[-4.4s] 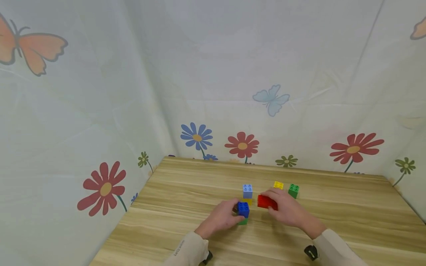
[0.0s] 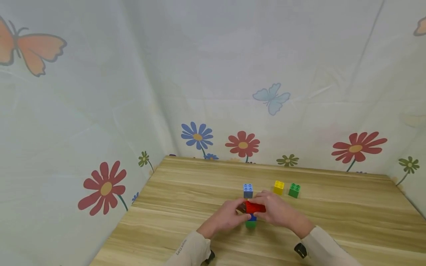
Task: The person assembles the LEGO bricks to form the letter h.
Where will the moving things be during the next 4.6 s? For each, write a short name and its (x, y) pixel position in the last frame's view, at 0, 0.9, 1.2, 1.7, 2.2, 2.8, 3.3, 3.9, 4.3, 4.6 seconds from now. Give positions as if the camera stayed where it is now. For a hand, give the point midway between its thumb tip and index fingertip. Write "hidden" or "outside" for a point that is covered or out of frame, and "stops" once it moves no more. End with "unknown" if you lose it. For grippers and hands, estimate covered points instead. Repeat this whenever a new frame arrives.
light blue and yellow brick stack: (248, 192) (248, 192) (248, 192) (248, 192) (248, 192) (248, 192) (248, 192) (248, 192) (251, 193) (256, 194)

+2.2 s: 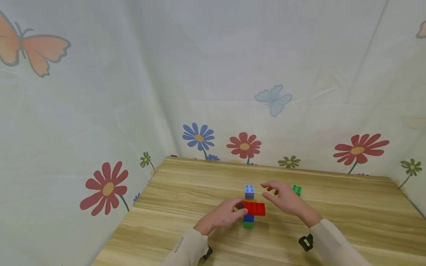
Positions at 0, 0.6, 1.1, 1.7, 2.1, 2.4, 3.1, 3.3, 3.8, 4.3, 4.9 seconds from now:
light blue and yellow brick stack: (250, 194) (250, 194) (250, 194) (249, 194) (253, 194) (258, 195) (269, 204) (271, 208) (274, 215) (273, 218) (271, 218)
left hand: (244, 205) (246, 208) (246, 207) (246, 208) (246, 209) (247, 208) (249, 208) (250, 208) (253, 206) (256, 208) (257, 207)
right hand: (256, 189) (250, 188) (248, 188) (245, 189) (247, 191) (252, 193) (264, 199) (265, 202) (268, 209) (267, 211) (265, 211)

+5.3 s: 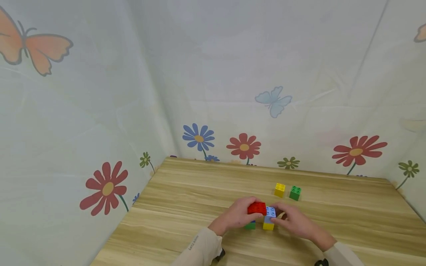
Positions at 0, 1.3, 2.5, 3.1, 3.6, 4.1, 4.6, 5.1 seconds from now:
right hand: (263, 211) (261, 211) (262, 212) (262, 212) (262, 213) (265, 213) (281, 200) (292, 188)

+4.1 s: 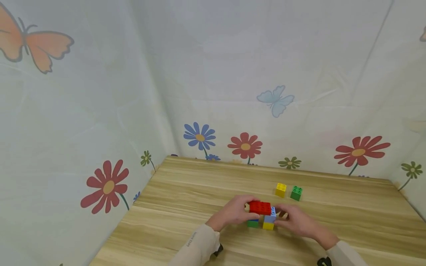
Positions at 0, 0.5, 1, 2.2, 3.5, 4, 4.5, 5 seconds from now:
green square brick: (296, 193) (296, 193) (296, 193) (297, 194) (295, 205) (288, 202) (282, 200) (273, 201)
right hand: (266, 213) (282, 200) (293, 188) (288, 191) (287, 201) (280, 198) (274, 196) (265, 197)

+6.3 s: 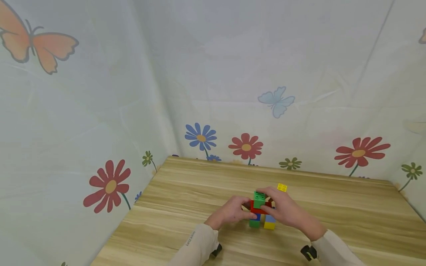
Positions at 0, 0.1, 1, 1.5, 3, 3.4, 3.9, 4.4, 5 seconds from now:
left hand: (252, 210) (252, 210) (252, 210) (252, 210) (252, 209) (252, 208) (252, 203) stops
right hand: (253, 198) (252, 198) (250, 199) (250, 199) (250, 200) (251, 200) (261, 195) (274, 187) (276, 186)

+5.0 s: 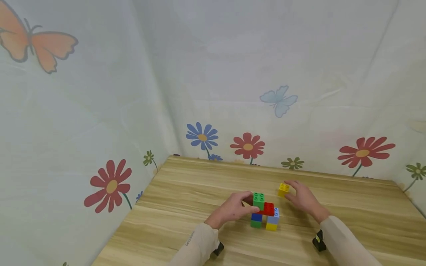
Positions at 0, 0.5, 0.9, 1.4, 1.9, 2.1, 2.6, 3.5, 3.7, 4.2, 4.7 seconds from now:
yellow square brick: (284, 190) (283, 190) (283, 191) (283, 194) (282, 193) (282, 193) (278, 192) (272, 191) (270, 190) (265, 191) (261, 191)
right hand: (279, 186) (277, 187) (277, 189) (276, 190) (275, 190) (274, 190) (270, 189) (264, 187) (262, 187) (258, 187) (254, 187)

